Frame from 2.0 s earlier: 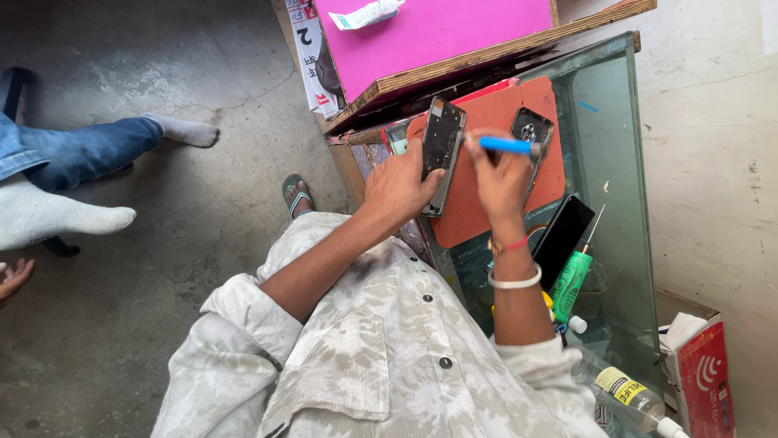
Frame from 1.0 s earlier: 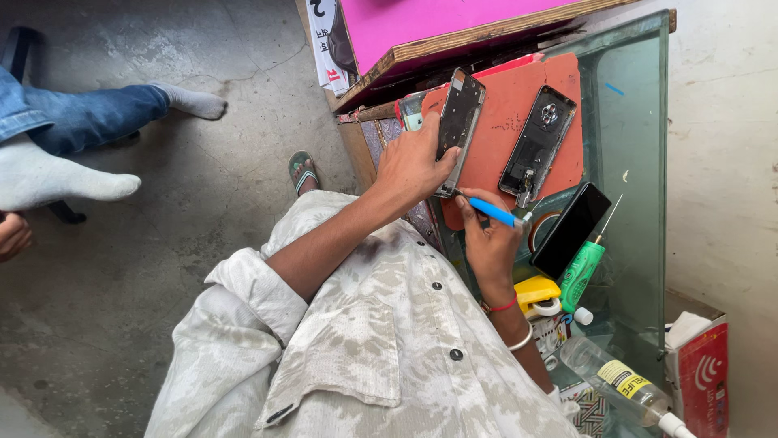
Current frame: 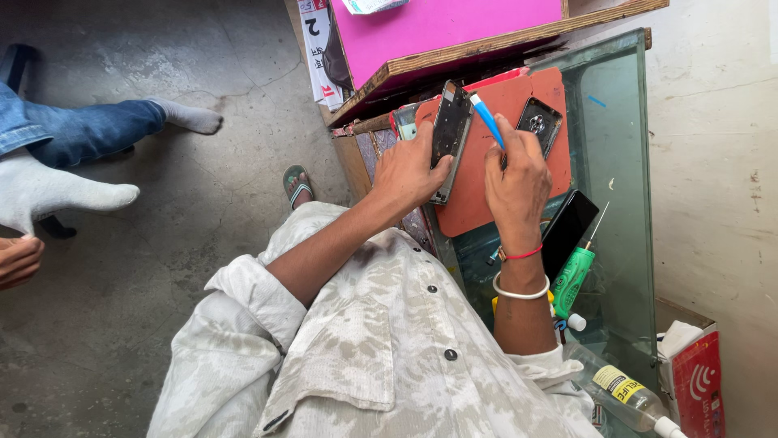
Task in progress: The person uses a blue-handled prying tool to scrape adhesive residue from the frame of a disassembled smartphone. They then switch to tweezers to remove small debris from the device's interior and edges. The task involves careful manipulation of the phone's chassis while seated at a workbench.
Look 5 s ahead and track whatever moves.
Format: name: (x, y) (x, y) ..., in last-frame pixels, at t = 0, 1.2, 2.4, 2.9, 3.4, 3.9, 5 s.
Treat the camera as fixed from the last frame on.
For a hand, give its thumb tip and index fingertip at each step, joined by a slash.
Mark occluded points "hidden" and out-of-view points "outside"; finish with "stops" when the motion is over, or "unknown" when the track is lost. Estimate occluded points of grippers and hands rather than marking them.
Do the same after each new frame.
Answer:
disassembled smartphone chassis: (449, 140) (449, 140) (450, 143) (447, 143) (452, 141) (494, 161) (493, 170)
blue-handled prying tool with brush end: (490, 123) (455, 219) (471, 163) (485, 127) (522, 215) (592, 227) hidden
left hand: (450, 160)/(427, 143) (449, 159)/(426, 142) (449, 162)/(426, 145) (449, 162)/(426, 143) (453, 162)/(431, 145) (486, 192)/(489, 147) (483, 216)/(477, 137)
right hand: (494, 145)/(500, 114) (464, 229)/(465, 212) (476, 178)/(476, 154) (492, 137)/(493, 117) (528, 233)/(521, 219) (592, 241)/(565, 234) (474, 241)/(479, 230)

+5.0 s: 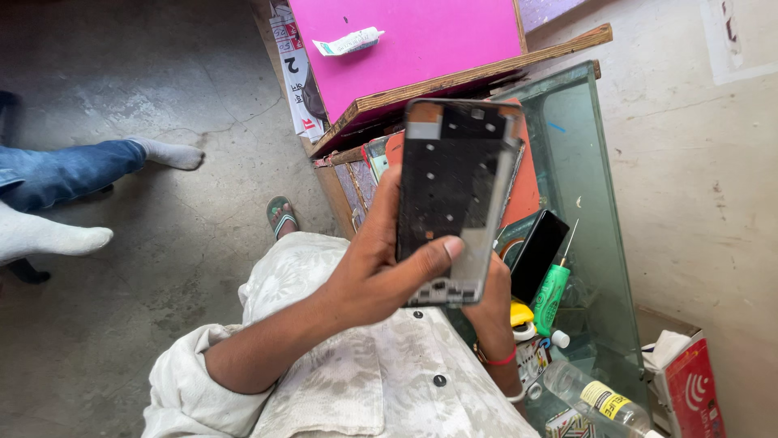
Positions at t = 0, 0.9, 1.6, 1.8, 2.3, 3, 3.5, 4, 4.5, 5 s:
disassembled smartphone chassis: (457, 201) (388, 188) (463, 206) (485, 285) outside outside outside outside outside outside
metal tweezers: hidden hidden hidden hidden (602, 434) outside outside outside outside outside
left hand: (450, 245)/(441, 171) (341, 145)/(426, 168) (441, 147)/(498, 187) (471, 214)/(533, 257) (462, 394)/(531, 364) (433, 408)/(520, 405) (450, 408)/(532, 407) (458, 414)/(534, 416) (449, 408)/(529, 412) (447, 405)/(528, 413)
right hand: (454, 262)/(458, 251) (539, 298)/(542, 298) (528, 330)/(528, 339) (519, 327)/(538, 333) (581, 398)/(597, 393) (542, 427)/(571, 421) outside outside outside/(575, 428) (541, 433)/(570, 432)

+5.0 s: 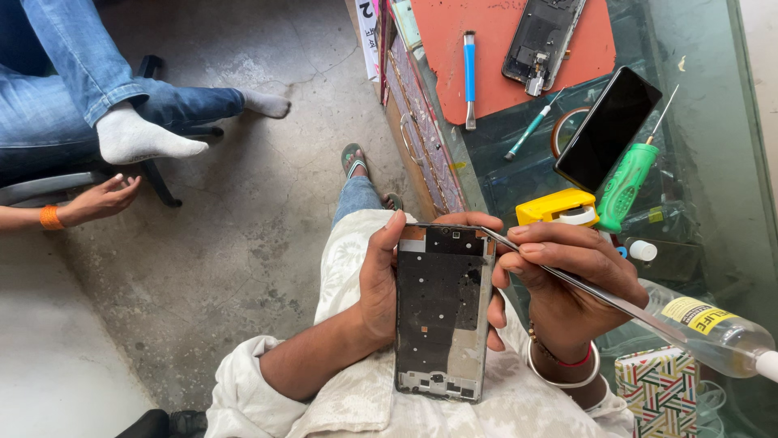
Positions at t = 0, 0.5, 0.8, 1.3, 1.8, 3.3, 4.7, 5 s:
disassembled smartphone chassis: (444, 311) (446, 313) (449, 308) (451, 305) (454, 309) (425, 307) (434, 294) (426, 290)
metal tweezers: (583, 286) (592, 279) (575, 269) (575, 275) (577, 279) (624, 245) (536, 257) (555, 250)
left hand: (393, 205)/(492, 234) (398, 208)/(502, 227) (405, 209)/(504, 225) (414, 217)/(503, 231) (411, 216)/(505, 233) (362, 210)/(466, 207) (378, 224)/(468, 202) (360, 220)/(459, 197)
right hand: (507, 256)/(536, 244) (518, 255)/(538, 249) (513, 257)/(531, 250) (509, 263)/(526, 256) (507, 269)/(525, 262) (566, 233)/(582, 221) (489, 234)/(517, 237) (519, 224)/(532, 206)

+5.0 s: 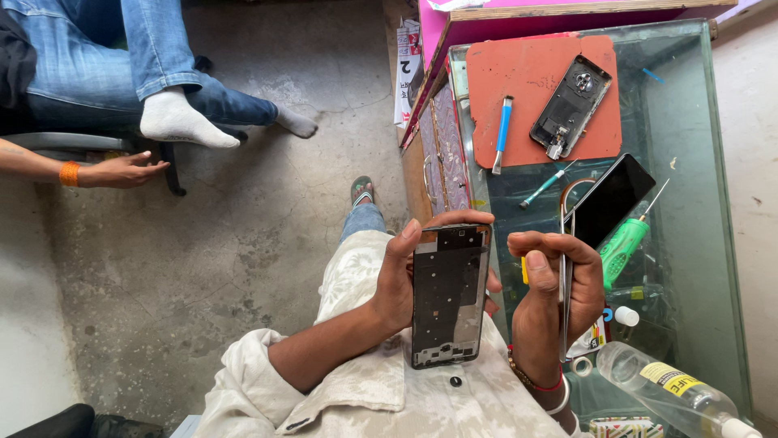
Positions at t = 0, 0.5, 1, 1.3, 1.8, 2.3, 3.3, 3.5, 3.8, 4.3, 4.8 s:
disassembled smartphone chassis: (450, 296) (462, 296) (465, 302) (466, 301) (468, 301) (450, 301) (453, 302) (456, 306) (457, 309) (465, 298) (445, 302)
metal tweezers: (565, 282) (542, 285) (553, 270) (570, 259) (571, 277) (611, 292) (550, 300) (553, 294) (562, 301) (570, 272) (534, 291)
left hand: (408, 220)/(490, 222) (438, 221)/(495, 232) (448, 222)/(502, 238) (452, 221)/(506, 237) (454, 224)/(510, 238) (415, 224)/(491, 227) (411, 217)/(499, 223) (411, 223)/(505, 231) (420, 226)/(511, 232) (430, 225)/(499, 232) (393, 226)/(478, 226)
right hand: (537, 255)/(549, 242) (501, 254)/(526, 277) (521, 252)/(534, 253) (539, 261)/(544, 247) (526, 254)/(547, 262) (585, 239)/(606, 271) (518, 262)/(533, 250) (521, 263)/(529, 246) (539, 266)/(548, 244) (558, 258)/(561, 255) (494, 257)/(515, 249)

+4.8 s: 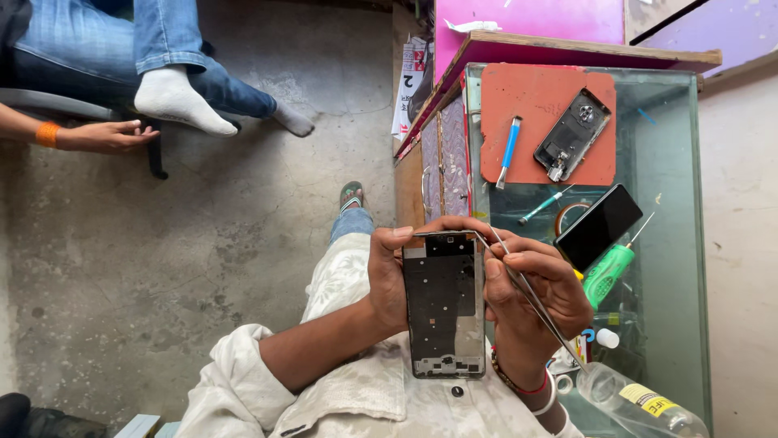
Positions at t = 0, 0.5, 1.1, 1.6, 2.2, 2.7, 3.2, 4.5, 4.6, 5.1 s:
disassembled smartphone chassis: (445, 304) (451, 303) (449, 307) (451, 310) (453, 311) (454, 314) (453, 306) (441, 292) (440, 293) (425, 275)
blue-handled prying tool with brush end: (509, 150) (509, 150) (509, 150) (509, 150) (509, 150) (509, 150) (509, 150) (509, 150) (509, 150) (561, 153)
metal tweezers: (535, 301) (535, 303) (529, 306) (541, 319) (552, 321) (561, 325) (557, 309) (520, 111) stops
left hand: (401, 223)/(484, 232) (410, 228)/(489, 236) (410, 236)/(486, 236) (410, 238)/(487, 240) (413, 238)/(494, 254) (417, 244)/(501, 259) (414, 228)/(492, 236) (399, 218)/(467, 214) (398, 219)/(466, 217) (388, 198)/(456, 200)
right hand: (497, 264)/(519, 258) (491, 263)/(514, 258) (490, 266)/(508, 266) (503, 267)/(523, 269) (510, 274)/(530, 274) (511, 284)/(528, 277) (521, 282)/(543, 266) (522, 206)/(540, 203) (507, 188)/(526, 184) (544, 179)/(548, 175)

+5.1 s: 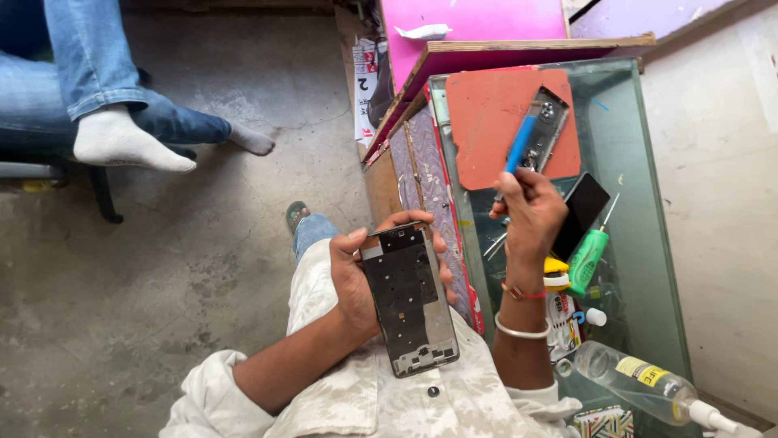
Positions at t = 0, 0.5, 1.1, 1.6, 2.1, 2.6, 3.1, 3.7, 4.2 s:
disassembled smartphone chassis: (410, 298) (377, 228) (326, 138) (331, 136) (358, 150) (355, 161) (357, 159) (361, 152) (359, 152)
blue-handled prying tool with brush end: (519, 146) (446, 170) (354, 51) (378, 51) (410, 56) (424, 45) (417, 63) (422, 71) (418, 72)
left hand: (358, 228)/(427, 217) (331, 182)/(399, 157) (286, 105)/(363, 97) (289, 103)/(366, 100) (314, 113)/(393, 124) (296, 124)/(374, 111) (305, 124)/(374, 113) (309, 115)/(377, 116) (311, 118)/(375, 113)
right hand: (507, 173)/(510, 168) (424, 192)/(447, 172) (370, 113)/(388, 109) (379, 118)/(393, 113) (389, 137)/(401, 123) (423, 112)/(415, 120) (419, 117)/(409, 118) (417, 128)/(410, 127) (408, 133)/(401, 124)

